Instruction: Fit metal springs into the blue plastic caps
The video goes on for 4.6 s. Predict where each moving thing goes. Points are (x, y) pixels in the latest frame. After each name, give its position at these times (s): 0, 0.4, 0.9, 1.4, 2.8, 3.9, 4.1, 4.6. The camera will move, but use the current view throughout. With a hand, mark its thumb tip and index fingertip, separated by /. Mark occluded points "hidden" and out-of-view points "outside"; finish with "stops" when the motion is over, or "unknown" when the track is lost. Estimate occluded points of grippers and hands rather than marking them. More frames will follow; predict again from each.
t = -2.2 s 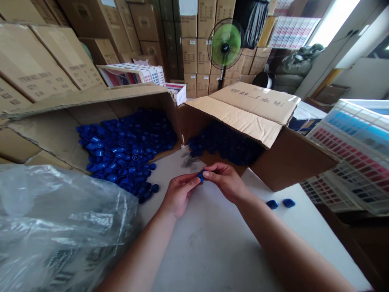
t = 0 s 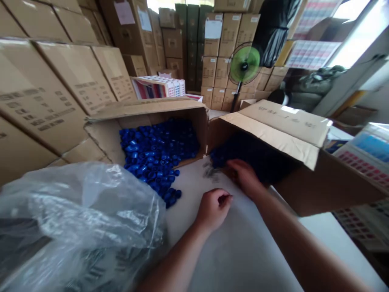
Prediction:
blue plastic cap: hidden hidden (227, 183) (212, 178) (229, 182) stops
blue plastic cap: hidden hidden hidden hidden (252, 179) (232, 180) stops
left hand: (234, 197)/(234, 201) (233, 195)/(233, 199) (225, 186)/(222, 176) (208, 176)/(206, 174) (222, 185)/(222, 178) stops
right hand: (231, 164)/(227, 163) (228, 166)/(229, 161) (225, 182)/(223, 193) (219, 186)/(217, 184) (238, 176)/(234, 174) (240, 180)/(231, 176) stops

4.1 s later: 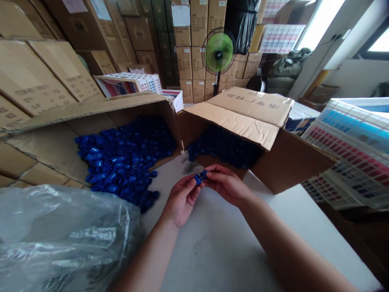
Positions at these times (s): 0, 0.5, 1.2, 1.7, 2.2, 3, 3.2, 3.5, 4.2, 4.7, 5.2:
blue plastic cap: (198, 179) (198, 179) (204, 181) (292, 215) stops
blue plastic cap: hidden hidden hidden hidden hidden (181, 175) (181, 176) (188, 178) (195, 178) stops
left hand: (196, 180)/(196, 176) (196, 181)/(195, 177) (201, 182)/(197, 173) (214, 193)/(215, 193) (205, 186)/(205, 188) (185, 177)/(179, 171) (184, 176)/(181, 173) (191, 178)/(188, 173) (194, 180)/(192, 173) (192, 180)/(193, 173) (189, 180)/(188, 174)
right hand: (209, 175)/(204, 171) (209, 176)/(206, 172) (202, 187)/(198, 175) (285, 218)/(285, 200) (213, 157)/(216, 153) (197, 177)/(199, 176) (196, 179)/(197, 176) (199, 177)/(198, 174) (201, 180)/(196, 176) (199, 180)/(192, 170) (179, 169)/(170, 165)

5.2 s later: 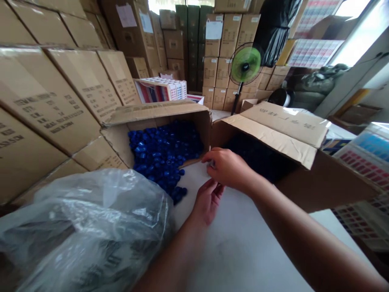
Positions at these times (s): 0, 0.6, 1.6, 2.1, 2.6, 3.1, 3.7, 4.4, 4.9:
blue plastic cap: (221, 181) (219, 180) (220, 179) (224, 179) (225, 181) (223, 179) (225, 180) (228, 183) (230, 188)
left hand: (218, 181)/(217, 177) (218, 181)/(218, 175) (214, 180)/(216, 176) (221, 181)/(220, 176) (224, 182)/(222, 176) (221, 181)/(220, 176) (225, 183)/(221, 177) (225, 184)/(222, 179) (227, 187)/(225, 182)
right hand: (215, 170)/(205, 166) (222, 180)/(217, 176) (181, 169)/(178, 165) (237, 174)/(232, 169) (237, 178)/(230, 173) (237, 177)/(231, 173) (235, 180)/(230, 175) (231, 188)/(226, 180) (232, 192)/(225, 183)

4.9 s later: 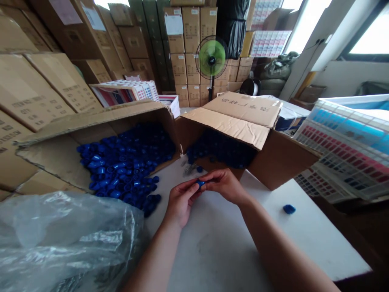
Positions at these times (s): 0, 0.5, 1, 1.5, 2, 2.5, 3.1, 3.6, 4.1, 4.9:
blue plastic cap: (201, 185) (203, 181) (275, 206) (280, 204) stops
blue plastic cap: hidden hidden hidden hidden (198, 177) (176, 177) (194, 179) (191, 175) (190, 175) (195, 177)
left hand: (199, 184)/(198, 179) (191, 176)/(198, 176) (192, 176)/(198, 180) (207, 186)/(212, 196) (197, 179)/(197, 175) (181, 177)/(175, 171) (193, 181)/(190, 172) (189, 180)/(188, 172) (189, 180)/(188, 172) (193, 181)/(192, 173)
right hand: (203, 189)/(198, 180) (206, 186)/(200, 177) (276, 209)/(268, 201) (213, 167)/(213, 165) (201, 179)/(202, 176) (194, 189)/(192, 187) (199, 178)/(191, 178) (205, 171)/(198, 166) (200, 174)/(202, 165) (207, 176)/(202, 167)

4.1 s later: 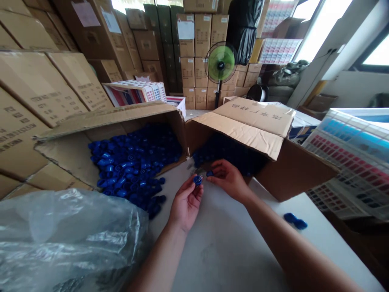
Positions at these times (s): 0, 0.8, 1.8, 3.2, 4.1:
blue plastic cap: (210, 174) (212, 178) (210, 186) hidden hidden
blue plastic cap: (198, 180) (203, 182) (208, 187) (272, 217) hidden
left hand: (196, 185)/(195, 176) (201, 186)/(200, 177) (207, 189)/(206, 183) (201, 180)/(203, 183) (215, 196)/(215, 199)
right hand: (208, 179)/(209, 170) (215, 182)/(209, 172) (212, 192)/(207, 183) (267, 218)/(265, 206) (239, 181)/(232, 172)

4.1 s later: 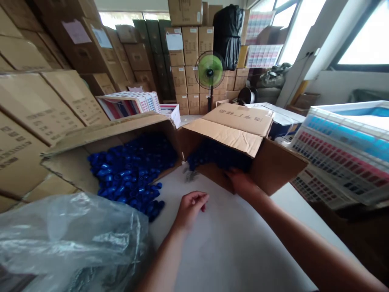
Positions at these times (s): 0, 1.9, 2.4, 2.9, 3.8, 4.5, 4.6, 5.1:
blue plastic cap: hidden (189, 188) hidden hidden (197, 187) (202, 193) (201, 192) hidden
blue plastic cap: hidden hidden hidden hidden (206, 181) (206, 191) (204, 191) hidden
left hand: (209, 195)/(209, 199) (195, 189)/(194, 180) unknown
right hand: (231, 181)/(225, 173) (199, 185)/(191, 182) (140, 214)/(149, 214) (168, 181)/(176, 177) (208, 184)/(204, 178) (205, 198)/(201, 191) (204, 196)/(201, 188) (241, 194)/(240, 188)

